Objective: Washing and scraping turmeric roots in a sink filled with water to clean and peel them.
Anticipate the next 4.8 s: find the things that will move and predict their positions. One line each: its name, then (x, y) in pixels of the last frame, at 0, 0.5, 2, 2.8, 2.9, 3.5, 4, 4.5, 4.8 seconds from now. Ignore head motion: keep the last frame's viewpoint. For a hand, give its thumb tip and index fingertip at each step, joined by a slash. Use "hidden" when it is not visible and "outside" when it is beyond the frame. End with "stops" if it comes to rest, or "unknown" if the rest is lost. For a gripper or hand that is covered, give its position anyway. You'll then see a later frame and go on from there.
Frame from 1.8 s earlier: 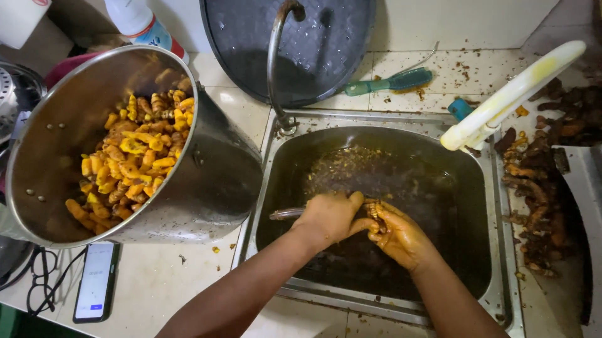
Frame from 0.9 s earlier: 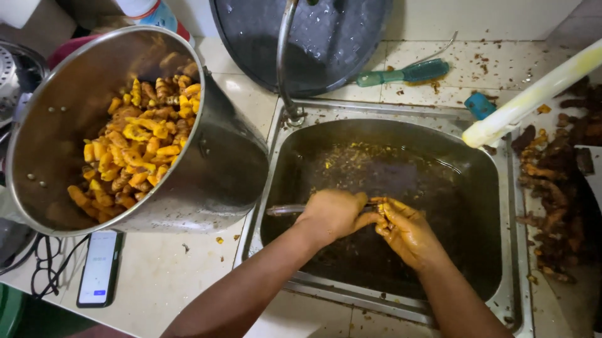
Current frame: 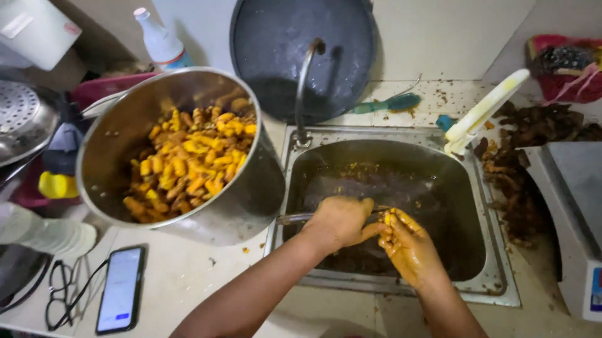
small knife with dark handle: (299, 218) (295, 227) (298, 242) (297, 237) stops
knobby orange turmeric root: (388, 223) (388, 225) (394, 229) (395, 229) (395, 228) (394, 227) (397, 227) (394, 230) (401, 230)
left hand: (386, 229)/(360, 215) (387, 237)/(364, 230) (394, 241)/(366, 229) (393, 241)/(369, 240) (393, 241)/(369, 238) (395, 241)/(373, 237) (392, 238)/(365, 231) (393, 241)/(372, 221) (396, 240)/(374, 224)

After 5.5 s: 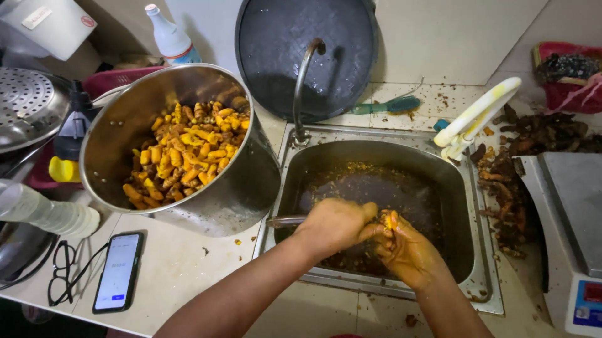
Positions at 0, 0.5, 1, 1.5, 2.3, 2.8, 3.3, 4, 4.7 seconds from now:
small knife with dark handle: (290, 222) (284, 210) (274, 183) (292, 179) (289, 189) (291, 193) (288, 199) (294, 203) (292, 206)
knobby orange turmeric root: (388, 223) (379, 215) (391, 202) (389, 204) (386, 202) (388, 205) (387, 205) (390, 209) (385, 210)
left hand: (383, 231)/(362, 217) (373, 225)/(363, 218) (373, 207)/(350, 188) (390, 209)/(369, 190) (382, 211)/(369, 188) (383, 211)/(367, 196) (384, 215)/(370, 201) (384, 216)/(367, 205) (387, 221)/(364, 204)
right hand: (391, 215)/(388, 218) (383, 209)/(373, 207) (397, 197)/(389, 192) (395, 200)/(389, 196) (393, 196)/(383, 191) (392, 195)/(389, 193) (390, 198)/(387, 195) (394, 203)/(388, 196) (389, 212)/(386, 202)

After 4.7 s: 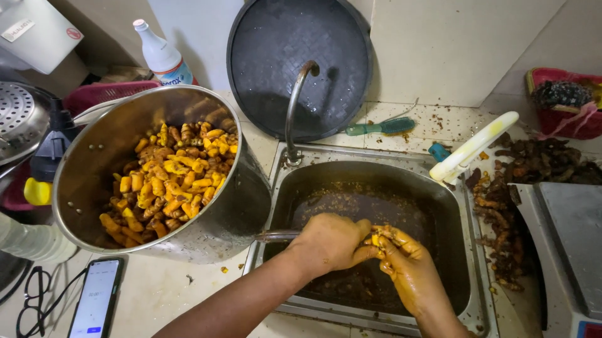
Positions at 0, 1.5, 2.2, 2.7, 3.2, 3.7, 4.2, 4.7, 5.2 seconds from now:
small knife with dark handle: (281, 236) hidden (297, 286) (352, 254) (350, 248) (284, 331) hidden hidden hidden
knobby orange turmeric root: (377, 239) hidden hidden (373, 254) (376, 253) (375, 263) (376, 260) (376, 264) hidden
left hand: (380, 254)/(356, 234) (335, 267)/(336, 259) (365, 272)/(367, 247) (365, 264)/(352, 251) (348, 260)/(349, 247) (354, 283)/(368, 252) (372, 279)/(375, 257) (374, 276)/(373, 259) (281, 281)/(280, 259)
right hand: (382, 241)/(378, 231) (389, 268)/(387, 262) (381, 257)/(378, 243) (376, 260)/(378, 252) (386, 255)/(380, 242) (382, 262)/(381, 252) (386, 258)/(385, 248) (387, 260)/(385, 255) (379, 281)/(373, 258)

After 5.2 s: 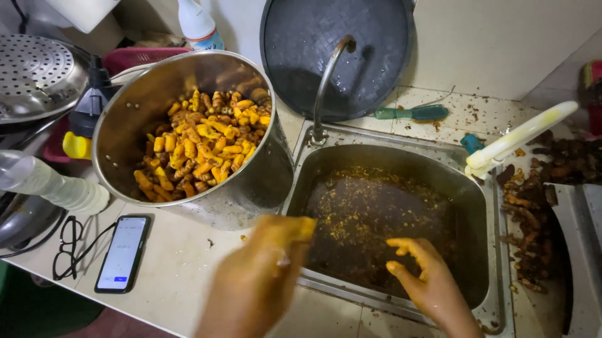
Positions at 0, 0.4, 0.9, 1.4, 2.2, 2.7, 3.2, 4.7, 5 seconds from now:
small knife with dark handle: hidden (148, 161) (355, 274) (375, 251) (378, 253) (299, 273) (391, 249) (294, 272) (393, 251)
small turmeric root piece: hidden hidden hidden hidden (394, 262) (400, 251) (410, 252) (395, 259) (400, 260)
left hand: (302, 247)/(303, 227) (176, 171)/(150, 128) (362, 267)/(370, 274) (365, 263)/(376, 236) (396, 276)/(369, 261) (392, 270)/(379, 259) (397, 266)/(379, 256) (391, 270)/(373, 258) (378, 254)/(393, 227)
right hand: (392, 265)/(388, 242) (401, 261)/(394, 255) (404, 261)/(403, 259) (408, 257)/(398, 243) (406, 259)/(401, 253) (409, 255)/(403, 249) (405, 259)/(415, 249) (396, 266)/(396, 254) (399, 269)/(404, 256)

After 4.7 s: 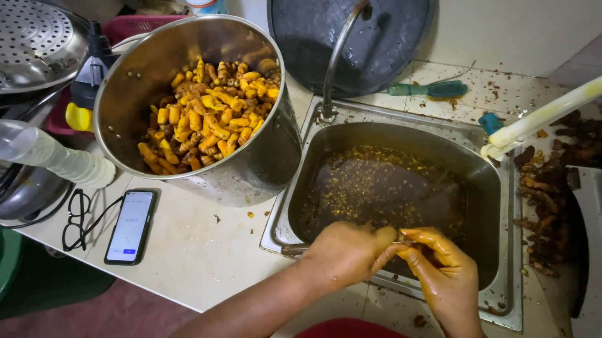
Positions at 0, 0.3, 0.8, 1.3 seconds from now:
small knife with dark handle: (301, 250) (406, 231) (394, 244) (405, 242)
left hand: (401, 251)/(382, 239) (390, 234)/(406, 207) (398, 255)/(405, 231) (395, 250)/(409, 230)

